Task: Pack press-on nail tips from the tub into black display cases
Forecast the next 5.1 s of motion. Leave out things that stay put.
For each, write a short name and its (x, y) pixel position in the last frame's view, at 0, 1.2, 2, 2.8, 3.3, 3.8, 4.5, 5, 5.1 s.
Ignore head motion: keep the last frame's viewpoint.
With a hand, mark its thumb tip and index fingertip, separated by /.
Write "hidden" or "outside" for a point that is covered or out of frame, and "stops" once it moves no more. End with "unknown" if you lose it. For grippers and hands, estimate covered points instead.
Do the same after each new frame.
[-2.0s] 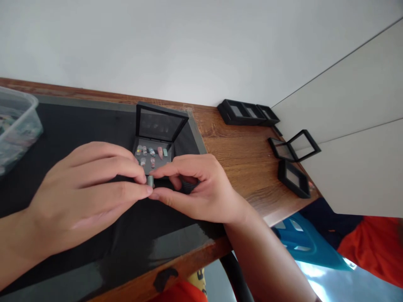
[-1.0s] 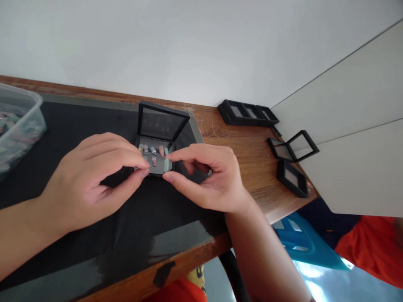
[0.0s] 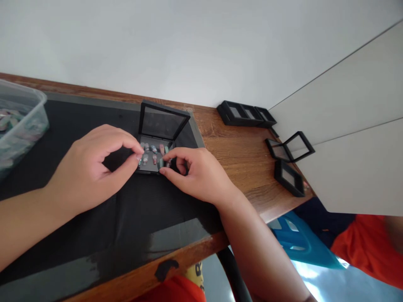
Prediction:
left hand: (133, 150)/(140, 155) (135, 154)/(142, 162) (131, 150)/(139, 152) (150, 164)/(148, 153) (151, 165)/(150, 148) (143, 160)/(139, 144) (134, 153)/(135, 145) stops
right hand: (163, 170)/(163, 164) (162, 168)/(155, 162) (166, 160)/(166, 156) (163, 154)/(163, 154) (161, 159)/(161, 159) (166, 157)/(166, 151) (167, 166)/(169, 155) stops

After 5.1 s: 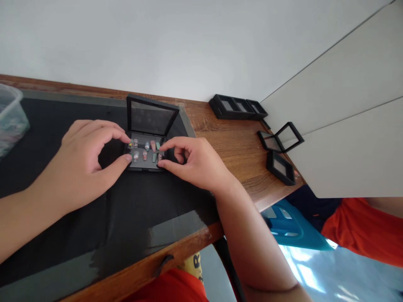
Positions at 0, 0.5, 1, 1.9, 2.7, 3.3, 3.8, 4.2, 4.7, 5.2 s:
left hand: (126, 150)/(126, 144) (127, 155)/(124, 157) (130, 155)/(126, 156) (145, 176)/(154, 165) (147, 178)/(157, 167) (145, 176)/(161, 165) (147, 177)/(159, 165) (130, 158)/(141, 149) (131, 159)/(142, 156) (133, 162)/(146, 159)
right hand: (160, 162)/(159, 153) (160, 161)/(156, 154) (159, 162)/(155, 158) (162, 162)/(171, 164) (164, 166)/(159, 162) (165, 161)/(166, 152) (165, 163)/(157, 150) (163, 162)/(154, 145) stops

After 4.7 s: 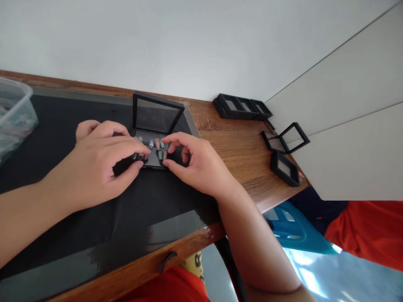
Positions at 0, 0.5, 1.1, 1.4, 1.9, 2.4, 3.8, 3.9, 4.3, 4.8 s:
left hand: (136, 157)/(146, 154) (138, 160)/(150, 157) (130, 150)/(136, 143) (132, 153)/(132, 149) (133, 150)/(132, 146) (133, 150)/(133, 148) (134, 149)/(137, 151) (132, 146)/(138, 148) (133, 145)/(141, 148) (135, 146)/(140, 144)

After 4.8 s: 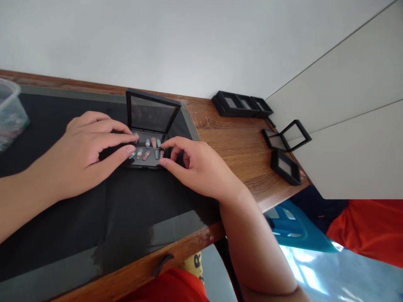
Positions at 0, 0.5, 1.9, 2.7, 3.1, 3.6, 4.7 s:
left hand: (130, 146)/(136, 143) (131, 148)/(134, 144) (119, 148)/(129, 148) (128, 151)/(136, 149) (129, 154)/(134, 149) (128, 152)/(131, 147) (127, 146)/(123, 129)
right hand: (161, 161)/(159, 150) (160, 162)/(159, 151) (149, 167)/(146, 157) (148, 171)/(142, 156) (137, 177)/(139, 155) (145, 167)/(147, 151) (175, 133)/(180, 112)

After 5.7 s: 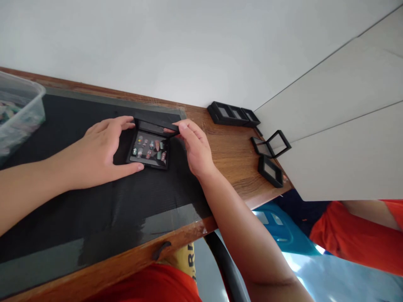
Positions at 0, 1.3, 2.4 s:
left hand: (140, 163)/(136, 120) (140, 156)/(131, 127) (142, 161)/(125, 122)
right hand: (177, 119)/(169, 131) (154, 163)/(159, 163) (155, 165)/(164, 116)

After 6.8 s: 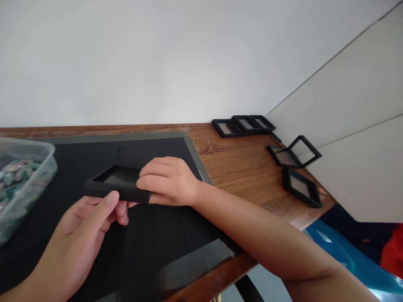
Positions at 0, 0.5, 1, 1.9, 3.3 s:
black hinged display case: (120, 185) (116, 175) (134, 191) (119, 215) (133, 196)
left hand: (122, 191)/(117, 213) (119, 192)/(119, 215) (131, 221)/(147, 210) (110, 177)/(111, 175) (140, 212)/(113, 163)
right hand: (133, 202)/(133, 186) (135, 191)/(124, 167) (132, 193)/(133, 151) (138, 225)/(141, 205) (132, 224)/(145, 190)

